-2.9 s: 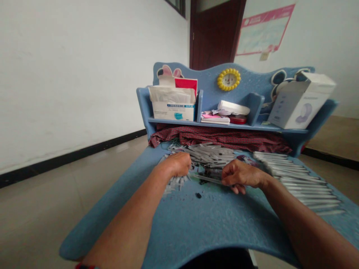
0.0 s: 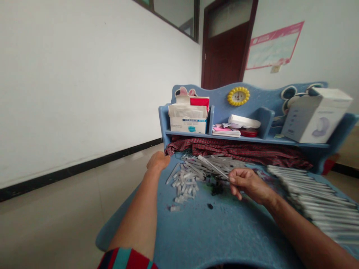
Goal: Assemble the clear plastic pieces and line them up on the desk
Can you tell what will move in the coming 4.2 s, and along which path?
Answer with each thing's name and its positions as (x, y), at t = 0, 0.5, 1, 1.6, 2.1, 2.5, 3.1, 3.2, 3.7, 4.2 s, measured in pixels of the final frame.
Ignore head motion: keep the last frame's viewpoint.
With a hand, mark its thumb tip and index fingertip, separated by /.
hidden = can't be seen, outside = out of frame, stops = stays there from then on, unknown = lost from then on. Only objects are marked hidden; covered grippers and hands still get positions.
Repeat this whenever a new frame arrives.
left hand: (170, 156)/(166, 161) (172, 170)/(172, 169) (174, 162)/(174, 164) (205, 154)/(206, 153) (211, 155)/(211, 159) (218, 159)/(215, 162) (216, 155)/(216, 160) (214, 152)/(216, 160) (214, 156)/(212, 159) (216, 157)/(214, 160)
right hand: (230, 180)/(232, 185) (229, 181)/(231, 185) (229, 181)/(231, 185) (225, 176)/(226, 181) (221, 176)/(221, 182) (223, 174)/(226, 184) (223, 174)/(222, 179) stops

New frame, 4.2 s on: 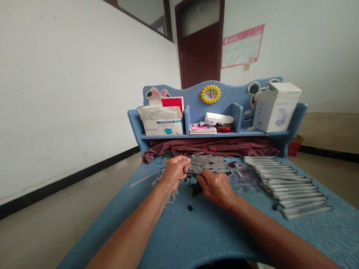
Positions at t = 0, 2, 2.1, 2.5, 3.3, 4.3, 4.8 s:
clear plastic pen barrel: hidden hidden hidden hidden hidden (194, 165) (185, 160)
left hand: (191, 160)/(190, 163) (187, 161)/(185, 167) (188, 162)/(187, 167) (189, 165)/(188, 169) (188, 166)/(187, 171) (197, 166)/(195, 170) (188, 161)/(186, 162)

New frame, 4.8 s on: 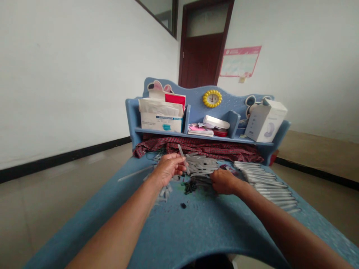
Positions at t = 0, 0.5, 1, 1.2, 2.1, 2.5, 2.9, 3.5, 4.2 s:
clear plastic pen barrel: (183, 158) (182, 159) (181, 158) (182, 158) (174, 145) (167, 143) (176, 150) (183, 156) (185, 156)
thin dark pen refill: (203, 176) (202, 184) (201, 183) (200, 182) (215, 173) hidden hidden hidden hidden
small dark pen tip: (259, 205) (259, 205) (259, 205) (259, 205) (259, 205) hidden hidden hidden (195, 167)
left hand: (187, 160)/(185, 161) (185, 160)/(183, 161) (185, 159)/(182, 160) (186, 160)/(183, 161) (169, 146)/(169, 145) (165, 144)/(166, 141) (177, 150)/(176, 150) (185, 156)/(185, 156) (189, 158)/(188, 157)
right hand: (217, 184)/(215, 184) (216, 191)/(215, 195) (214, 190)/(214, 194) (213, 189)/(212, 194) (228, 173)/(226, 175) (262, 201)/(257, 203) (236, 193)/(233, 196) (197, 169)/(199, 172) (195, 170)/(197, 168)

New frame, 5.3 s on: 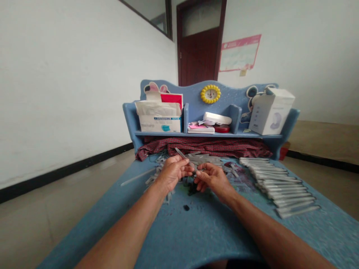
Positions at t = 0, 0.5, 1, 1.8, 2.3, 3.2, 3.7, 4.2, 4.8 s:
right hand: (197, 172)/(198, 170) (196, 174)/(198, 183) (196, 174)/(199, 179) stops

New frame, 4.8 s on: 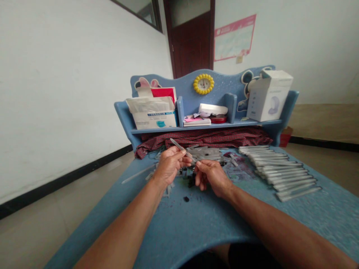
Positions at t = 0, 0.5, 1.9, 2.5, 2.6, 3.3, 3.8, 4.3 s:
clear plastic pen barrel: (183, 150) (183, 150) (182, 150) (182, 152) (181, 153) (181, 155) (185, 160) (182, 167)
left hand: (187, 152)/(186, 152) (187, 151)/(185, 152) (190, 152)/(188, 158) (188, 152)/(186, 158) (189, 153)/(186, 160) (187, 157)/(188, 156) (191, 166)/(196, 158) (190, 172)/(192, 176)

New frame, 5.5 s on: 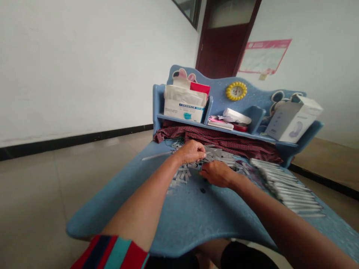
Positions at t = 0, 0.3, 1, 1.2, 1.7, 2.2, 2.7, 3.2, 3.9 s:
clear plastic pen barrel: (199, 152) (197, 151) (198, 154) (199, 154) (208, 157) (215, 159) (214, 161) stops
left hand: (205, 156)/(205, 157) (202, 154)/(203, 155) (202, 156)/(202, 158) (203, 157)/(203, 159) (213, 160)/(212, 161) (218, 163)/(215, 164) (217, 165)/(216, 166) (215, 169)/(213, 171) (214, 169)/(212, 170)
right hand: (200, 173)/(205, 178) (196, 175)/(201, 176) (208, 182)/(206, 182) (208, 179)/(206, 182) (225, 157)/(222, 156) (228, 163)/(225, 159) (224, 166)/(223, 163) (221, 167)/(219, 169) (220, 163)/(220, 172)

